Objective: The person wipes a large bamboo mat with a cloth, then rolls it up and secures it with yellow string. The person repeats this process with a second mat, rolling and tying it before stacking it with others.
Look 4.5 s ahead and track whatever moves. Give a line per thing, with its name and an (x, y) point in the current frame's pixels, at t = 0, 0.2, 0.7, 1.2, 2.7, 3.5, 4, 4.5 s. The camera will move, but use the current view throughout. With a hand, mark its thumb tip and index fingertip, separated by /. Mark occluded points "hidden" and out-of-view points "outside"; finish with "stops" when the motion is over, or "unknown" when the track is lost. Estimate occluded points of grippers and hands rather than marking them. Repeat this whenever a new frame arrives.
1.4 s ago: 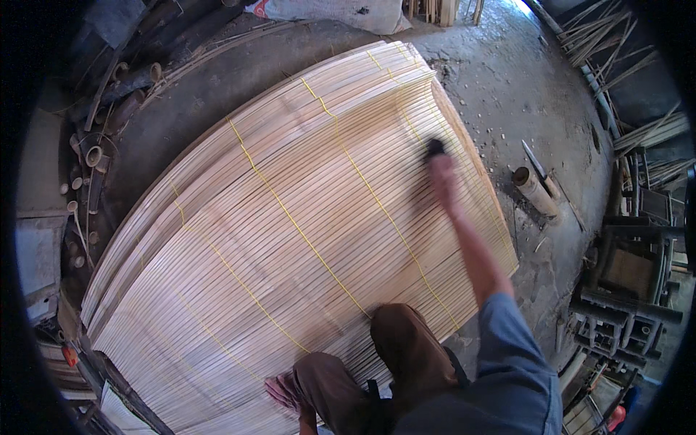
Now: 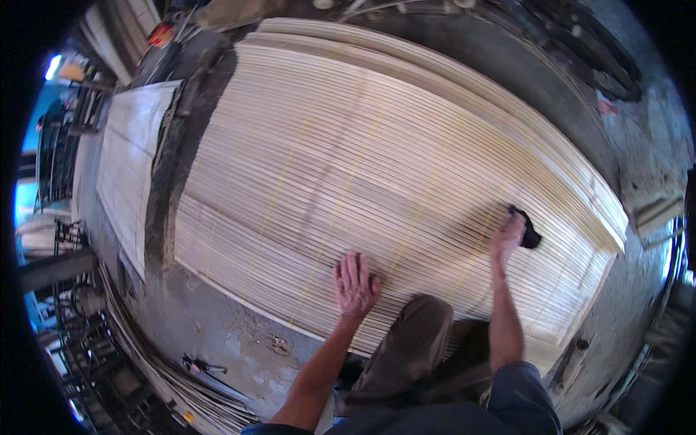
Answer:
black cloth: (525, 228) (360, 141) (453, 190) (407, 222) (279, 251) (350, 230) (244, 180) (282, 162)
left hand: (375, 278)/(361, 255) (381, 280)/(365, 257) (387, 279)/(375, 256) (389, 270)/(372, 246) (257, 294)/(241, 291) (265, 298)/(249, 293) (260, 301)/(243, 296) (254, 302)/(240, 296)
right hand: (506, 218)/(512, 214) (335, 156)/(336, 150) (434, 189)/(438, 195) (386, 235)/(392, 232) (287, 282)/(275, 274) (346, 252)/(350, 243) (244, 202)/(236, 195) (263, 170)/(265, 175)

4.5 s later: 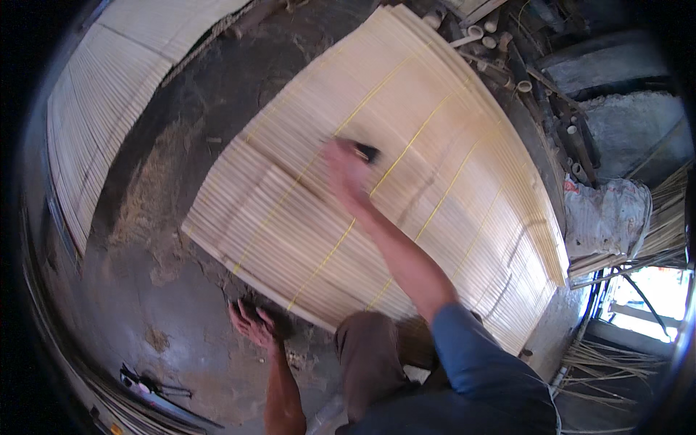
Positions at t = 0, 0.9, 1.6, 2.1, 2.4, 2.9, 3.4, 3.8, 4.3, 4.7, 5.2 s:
black cloth: (364, 152) (372, 90) (369, 63) (326, 111) (268, 109) (256, 118) (394, 73) (489, 165) (437, 176) (510, 308) (518, 247)
left hand: (257, 309)/(237, 300) (261, 317)/(241, 308) (265, 319)/(244, 311) (267, 318)/(246, 310) (268, 318)/(246, 310) (267, 318)/(246, 309) (262, 316)/(241, 308) (259, 316)/(238, 308) (256, 312)/(235, 303) (254, 306)/(234, 297) (238, 305)/(220, 297)
right hand: (335, 151)/(331, 157) (369, 95)/(366, 92) (356, 69)/(361, 61) (329, 123)/(330, 112) (268, 121)/(268, 112) (244, 140)/(245, 131) (377, 79)/(378, 75) (481, 178)/(484, 170) (421, 195)/(423, 187) (513, 301)/(513, 305) (524, 236)/(537, 223)

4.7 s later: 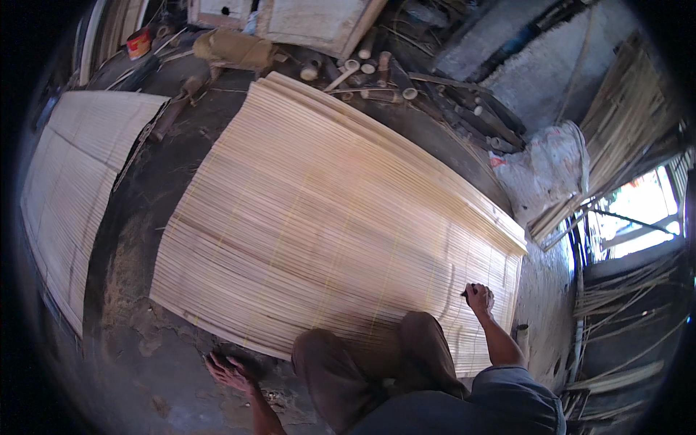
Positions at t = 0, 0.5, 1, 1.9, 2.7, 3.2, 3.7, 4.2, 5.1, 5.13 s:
black cloth: (470, 294) (454, 237) (454, 230) (446, 316) (437, 280) (432, 278) (449, 283) (449, 358) (468, 393) (468, 399)
large bamboo mat with yellow string: (337, 234) (337, 234) (338, 244) (360, 245) (356, 253) (359, 254) (363, 252) (372, 269) (372, 302) (371, 307)
left hand: (227, 357)/(209, 354) (219, 364)/(203, 360) (262, 386)/(251, 385) (304, 360)/(293, 351) (367, 327)/(361, 302) (370, 326)/(365, 303) (369, 325)/(363, 301) (335, 331)/(306, 318) outside outside
right hand: (469, 286)/(473, 290) (456, 225)/(464, 208) (448, 220)/(446, 214) (434, 310)/(432, 306) (423, 266)/(432, 249) (413, 268)/(428, 246) (419, 277)/(424, 267) (415, 361)/(418, 352) (440, 401)/(438, 395) (440, 406)/(439, 400)

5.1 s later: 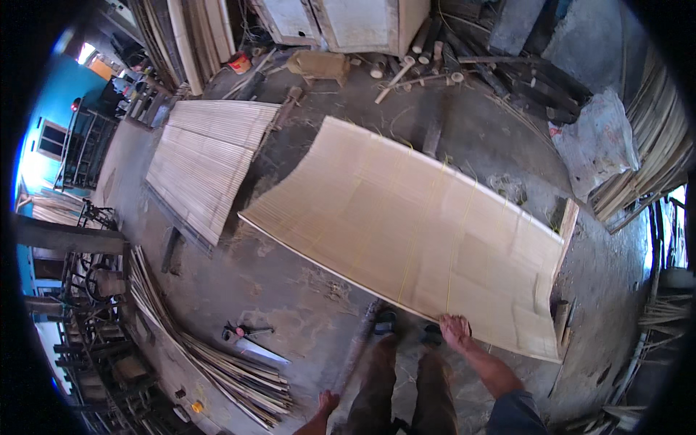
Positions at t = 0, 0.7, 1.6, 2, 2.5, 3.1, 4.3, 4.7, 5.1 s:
black cloth: (467, 330) (458, 367) (365, 307) (313, 287) (297, 199) (293, 165) (382, 135) (338, 80) (443, 96)
left hand: (340, 391)/(333, 390) (339, 370)/(342, 367) (246, 364)/(247, 366) (170, 281)/(173, 283) (198, 226)/(197, 231) (238, 89)/(237, 95) (447, 49)/(441, 52) (517, 99)/(515, 104) (538, 118)/(534, 120)
right hand: (442, 324)/(444, 321) (459, 345)/(461, 341) (366, 282)/(374, 285) (311, 260)/(320, 262) (303, 175)/(309, 183) (312, 158)/(310, 169) (387, 151)/(382, 159) (334, 101)/(328, 102) (438, 106)/(430, 110)

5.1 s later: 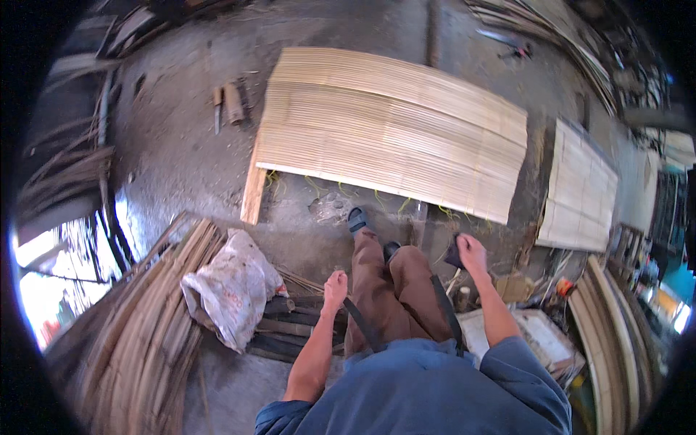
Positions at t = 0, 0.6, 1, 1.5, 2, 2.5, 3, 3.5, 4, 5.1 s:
black cloth: (455, 252) (389, 180) (401, 187) (459, 201) (497, 215) (393, 177) (394, 182) (266, 158) (298, 234) (307, 204)
large bamboo mat with yellow string: (391, 130) (391, 130) (391, 130) (391, 130) (391, 130) (391, 130) (391, 130) (391, 130) (391, 130) (395, 148)
left hand: (343, 274)/(344, 273) (352, 208)/(352, 196) (359, 193)/(370, 177) (356, 189)/(370, 176) (359, 195)/(365, 176) (398, 188)/(393, 169) (388, 189)/(389, 184) (267, 166)/(265, 165) (295, 216)/(289, 209) (346, 203)/(354, 196)
right hand: (461, 239)/(462, 236) (387, 186)/(391, 179) (404, 202)/(407, 197) (454, 208)/(455, 208) (488, 215)/(489, 214) (397, 186)/(392, 181) (422, 183)/(424, 176) (417, 184)/(421, 179) (405, 200)/(411, 190) (397, 214)/(404, 209)

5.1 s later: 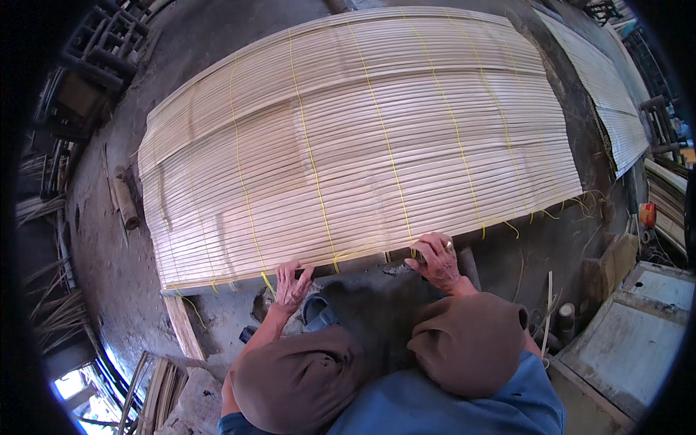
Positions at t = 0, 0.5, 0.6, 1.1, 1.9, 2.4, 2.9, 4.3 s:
large bamboo mat with yellow string: (348, 147) (379, 140) (380, 141) (374, 136) (350, 124) (344, 143) (341, 144) (288, 177)
left hand: (309, 280)/(312, 264) (305, 273)/(297, 250) (304, 266)/(298, 243) (292, 259)/(294, 229) (289, 236)/(294, 206) (296, 275)/(286, 237) (300, 244)/(291, 233) (310, 258)/(306, 263)
right hand: (407, 261)/(415, 245) (407, 244)/(418, 233) (405, 236)/(416, 225) (408, 237)/(411, 213) (408, 217)/(416, 185) (428, 248)/(426, 224) (425, 245)/(423, 216) (447, 261)/(437, 234)

